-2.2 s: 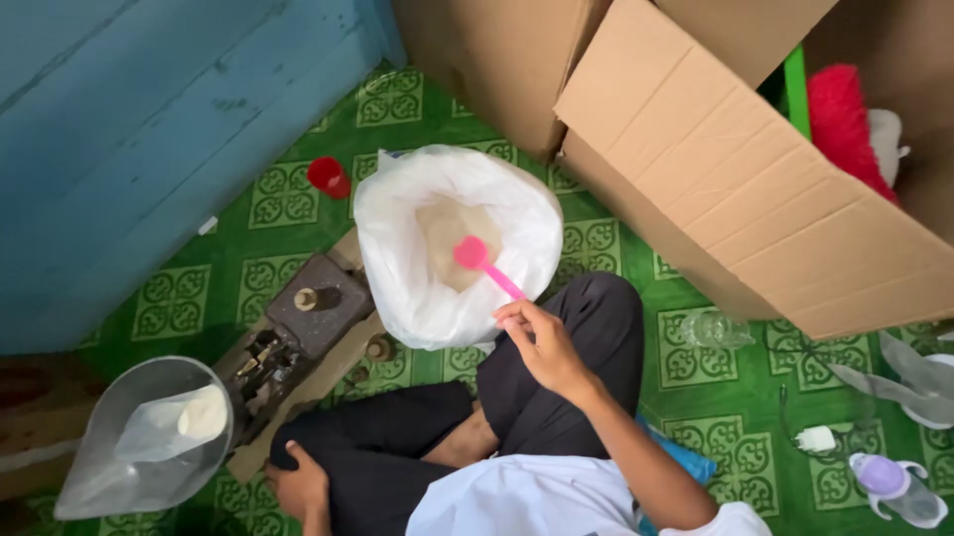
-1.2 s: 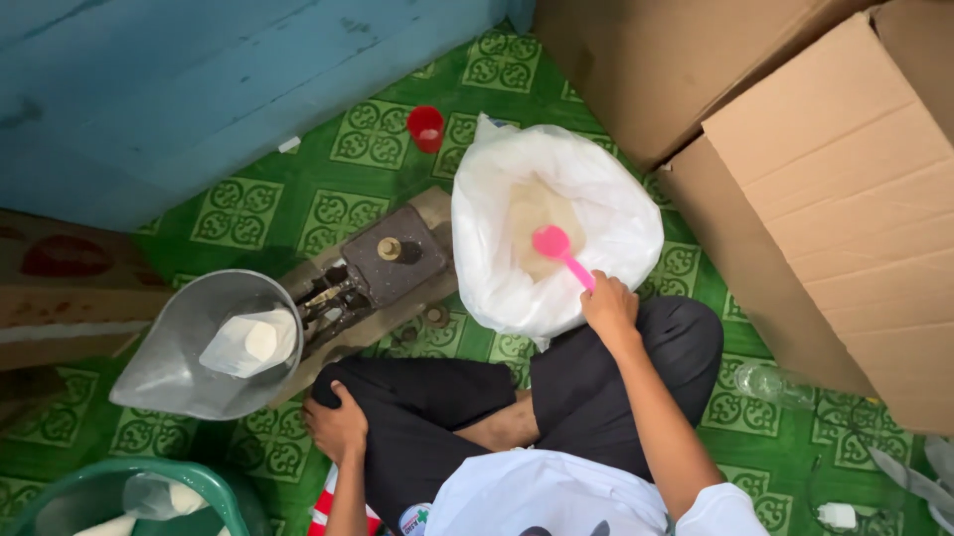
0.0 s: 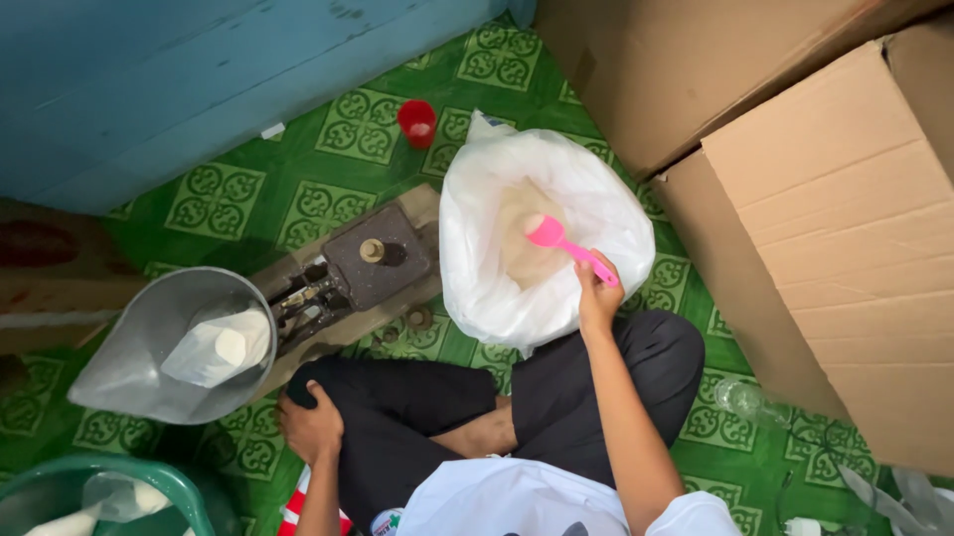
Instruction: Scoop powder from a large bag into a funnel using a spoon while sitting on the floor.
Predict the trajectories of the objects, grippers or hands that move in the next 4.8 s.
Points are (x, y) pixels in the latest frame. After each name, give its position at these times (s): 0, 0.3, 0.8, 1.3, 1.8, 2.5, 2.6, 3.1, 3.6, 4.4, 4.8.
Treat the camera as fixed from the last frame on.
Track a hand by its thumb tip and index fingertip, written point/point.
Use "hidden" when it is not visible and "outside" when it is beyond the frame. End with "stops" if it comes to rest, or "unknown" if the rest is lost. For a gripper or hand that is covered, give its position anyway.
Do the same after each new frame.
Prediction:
pink plastic spoon: (566, 246) (573, 246) (555, 242) (372, 316) (235, 361) (125, 430) (130, 423) (438, 302) (638, 298) (681, 306) (682, 309)
left hand: (309, 384)/(284, 391) (309, 386)/(283, 391) (306, 387)/(284, 400) (300, 390)/(276, 400) (295, 390)/(272, 396) (296, 388)/(273, 393) (297, 388)/(274, 392) (300, 391)/(277, 392) (303, 388)/(278, 395) (306, 385)/(267, 402) (309, 387)/(268, 402)
right hand: (587, 262)/(594, 252) (610, 270)/(615, 258) (625, 279)/(627, 258) (448, 326)/(446, 299) (274, 362)/(282, 336) (149, 457)/(137, 447) (159, 453)/(150, 438) (504, 332)/(512, 303) (680, 328)/(685, 313) (713, 334)/(715, 320) (713, 335)/(714, 321)

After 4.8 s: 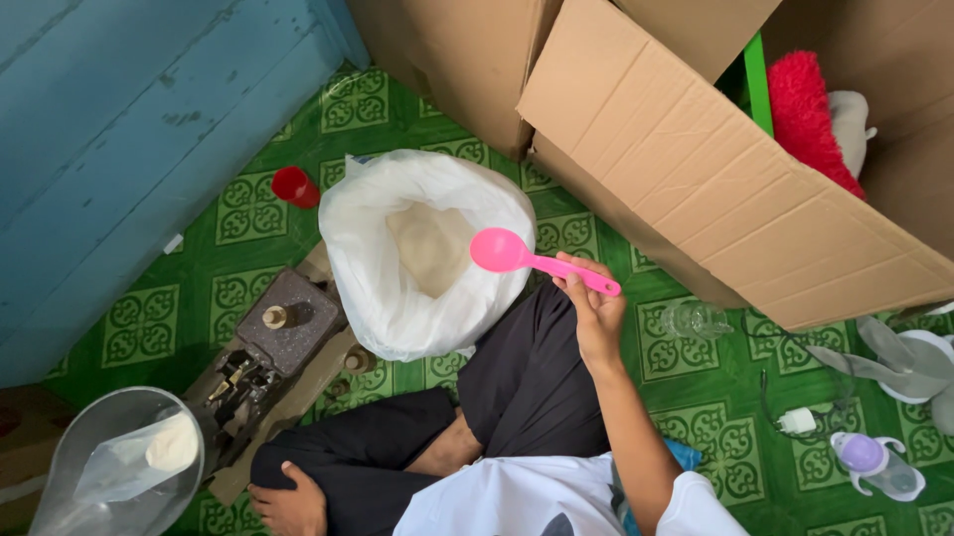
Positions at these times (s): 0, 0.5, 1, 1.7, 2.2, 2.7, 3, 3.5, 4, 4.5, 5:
pink plastic spoon: (538, 262) (532, 265) (529, 267) (527, 268) (525, 267) (524, 267) (525, 268) (523, 268) (519, 269) (516, 266) (495, 249)
right hand: (572, 275)/(570, 262) (564, 277)/(563, 264) (559, 278)/(558, 264) (558, 279)/(555, 266) (555, 278)/(552, 265) (554, 278)/(552, 265) (555, 278)/(553, 266) (554, 278)/(551, 265) (549, 278)/(547, 265) (544, 275)/(543, 263) (515, 257)/(517, 246)

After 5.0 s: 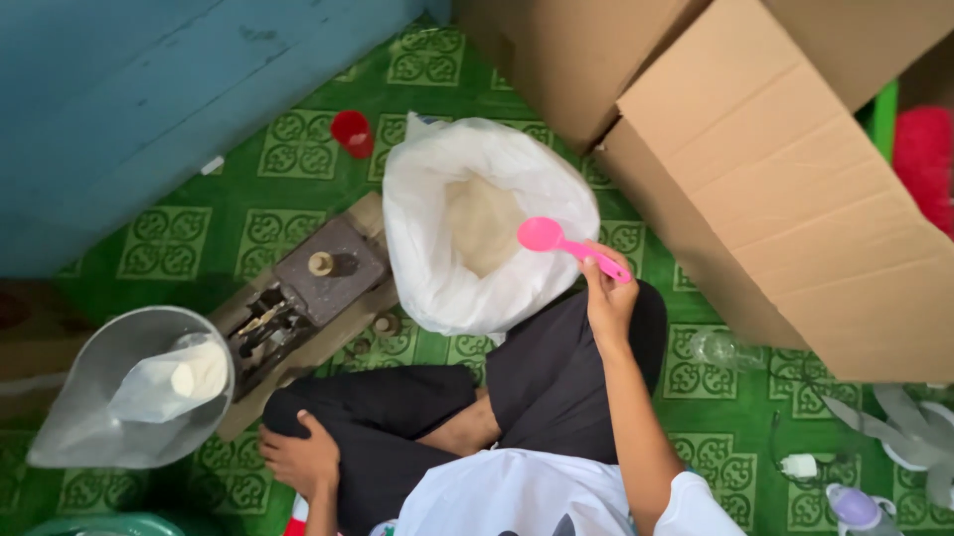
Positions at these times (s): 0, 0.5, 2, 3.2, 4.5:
pink plastic spoon: (569, 246) (520, 237) (599, 252) (626, 279) (460, 248)
right hand: (590, 258)/(592, 247) (524, 244)/(530, 234) (652, 288)/(653, 269) (675, 311)/(674, 292) (539, 265)/(535, 246)

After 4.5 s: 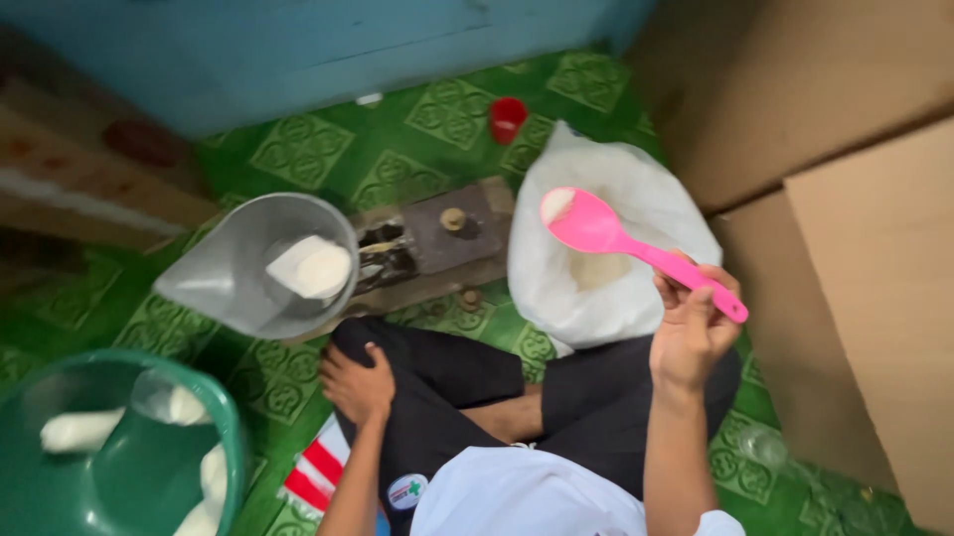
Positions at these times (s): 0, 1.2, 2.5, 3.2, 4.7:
pink plastic spoon: (630, 247) (337, 258) (664, 268) (623, 247) (642, 245)
left hand: (368, 346)/(330, 348) (359, 337)/(321, 333) (370, 341)/(334, 335) (376, 337)/(342, 328) (368, 340)/(333, 336)
right hand: (710, 288)/(705, 271) (368, 259)/(380, 249) (692, 287)/(695, 283) (622, 256)/(630, 248) (701, 294)/(705, 277)

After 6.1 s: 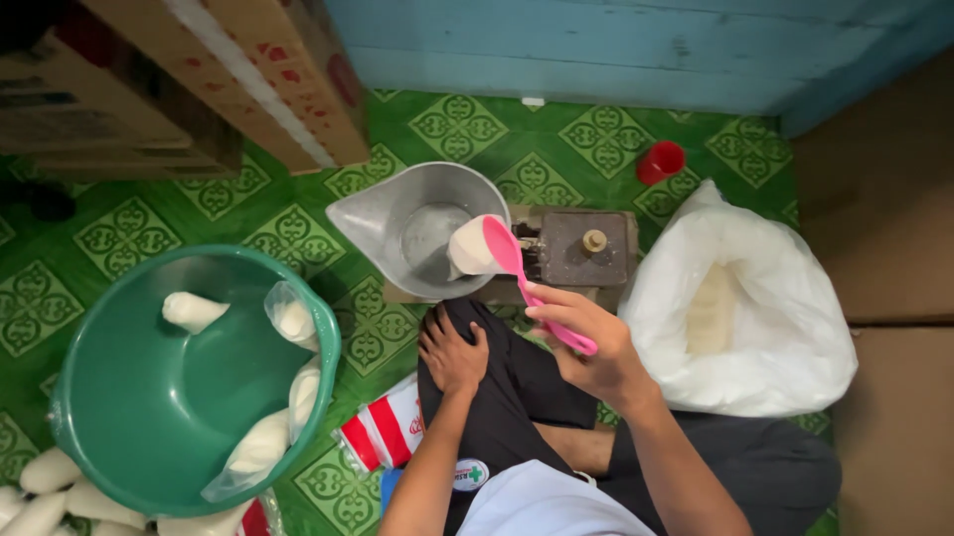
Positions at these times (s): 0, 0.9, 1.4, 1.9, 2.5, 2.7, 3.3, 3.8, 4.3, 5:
pink plastic spoon: (526, 284) (740, 362) (710, 354) (712, 348) (777, 366) (779, 353) (644, 307) (556, 273) (529, 283) (723, 362)
left hand: (472, 326)/(440, 306) (475, 331)/(446, 313) (478, 331)/(453, 311) (480, 331)/(452, 310) (476, 333)/(446, 313) (475, 331)/(446, 314) (471, 330)/(438, 311) (470, 326)/(438, 307) (470, 328)/(438, 309) (496, 357)/(494, 336)
right hand: (527, 330)/(527, 315) (776, 375)/(786, 375) (742, 360)/(752, 355) (749, 364)/(756, 361) (839, 413)/(839, 401) (850, 410)/(855, 400) (724, 361)/(722, 345) (559, 305)/(569, 296) (522, 336)/(519, 321) (747, 388)/(760, 381)

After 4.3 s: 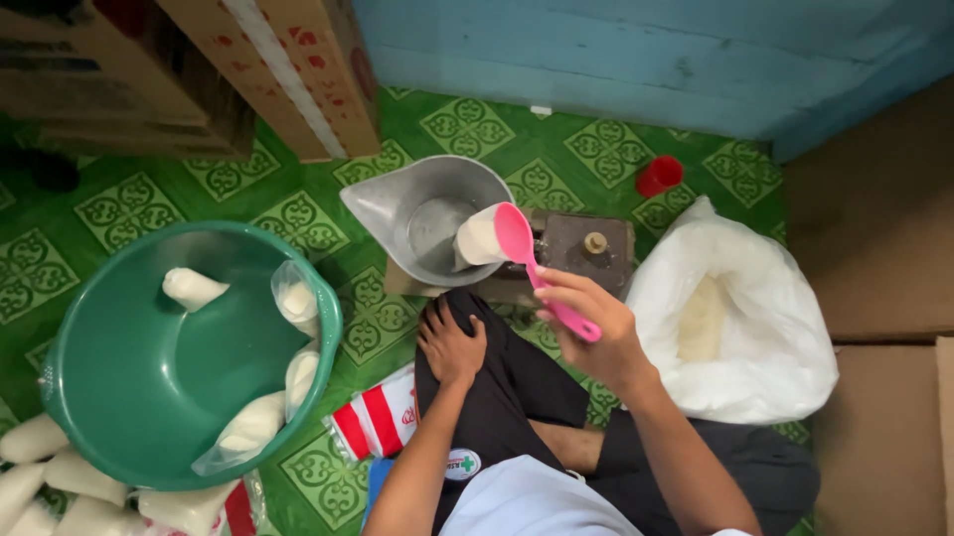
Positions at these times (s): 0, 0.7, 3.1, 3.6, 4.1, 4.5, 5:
pink plastic spoon: (535, 272) (711, 368) (697, 359) (697, 359) (697, 359) (697, 356) (716, 351)
left hand: (471, 318)/(441, 298) (495, 348)/(495, 327) (578, 418)/(574, 407) (574, 397)/(563, 389) (571, 389)/(563, 384) stops
right hand: (534, 310)/(533, 296) (734, 389)/(746, 384) unknown

